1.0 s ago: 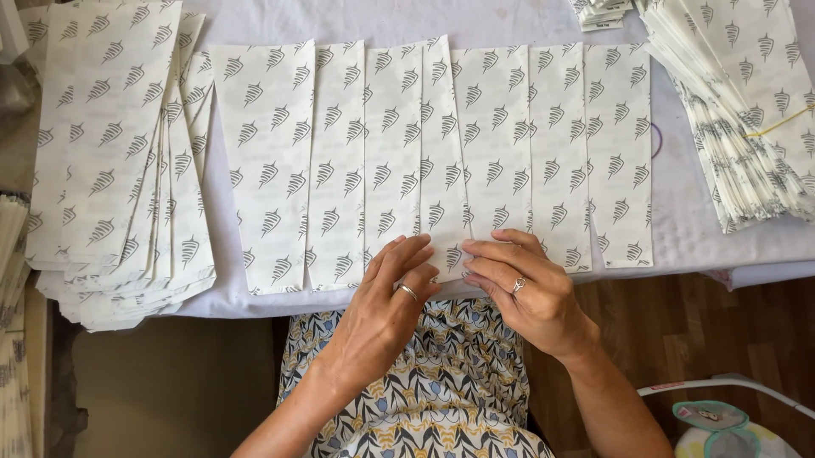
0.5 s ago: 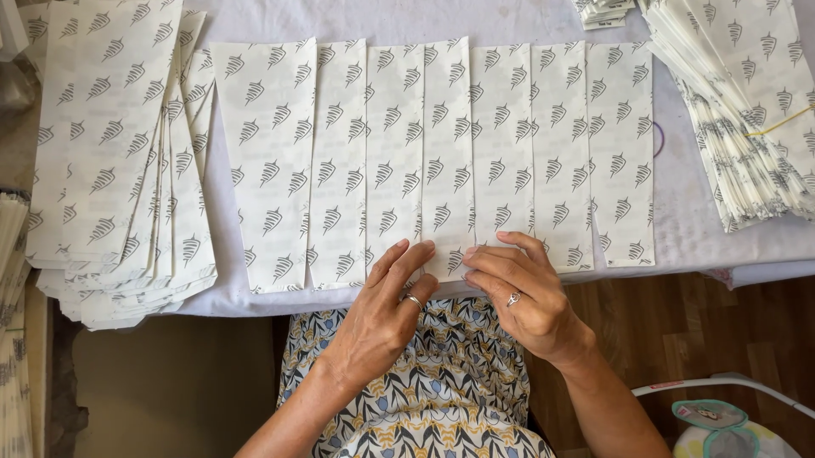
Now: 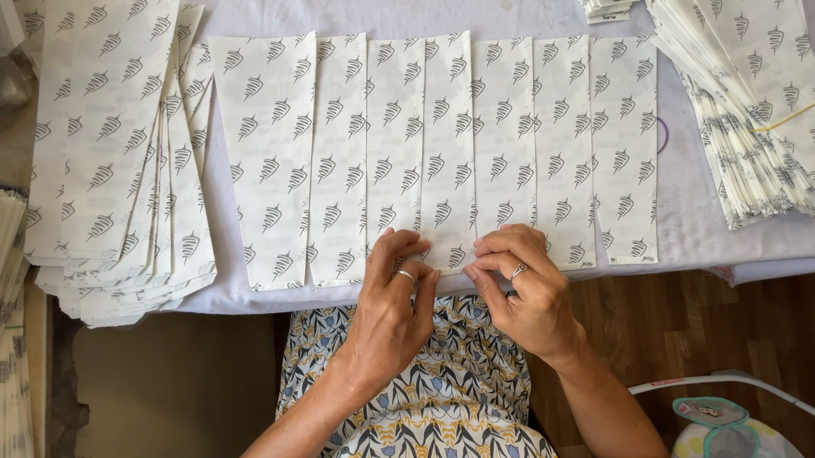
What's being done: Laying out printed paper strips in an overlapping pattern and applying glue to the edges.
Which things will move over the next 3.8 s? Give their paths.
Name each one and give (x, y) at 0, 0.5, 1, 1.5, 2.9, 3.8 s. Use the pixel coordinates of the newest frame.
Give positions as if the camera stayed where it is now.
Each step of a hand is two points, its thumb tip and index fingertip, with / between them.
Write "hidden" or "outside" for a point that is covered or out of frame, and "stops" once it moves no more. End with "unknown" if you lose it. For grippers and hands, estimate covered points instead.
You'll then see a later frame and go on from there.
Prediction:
left hand: (433, 271)/(429, 278) (425, 269)/(423, 262) (443, 266)/(430, 247) (425, 281)/(434, 261) (373, 279)/(371, 280) (390, 276)/(364, 259)
right hand: (469, 263)/(475, 266) (452, 262)/(472, 255) (473, 258)/(475, 254) (477, 252)/(465, 246) (416, 267)/(424, 276) (403, 267)/(404, 269)

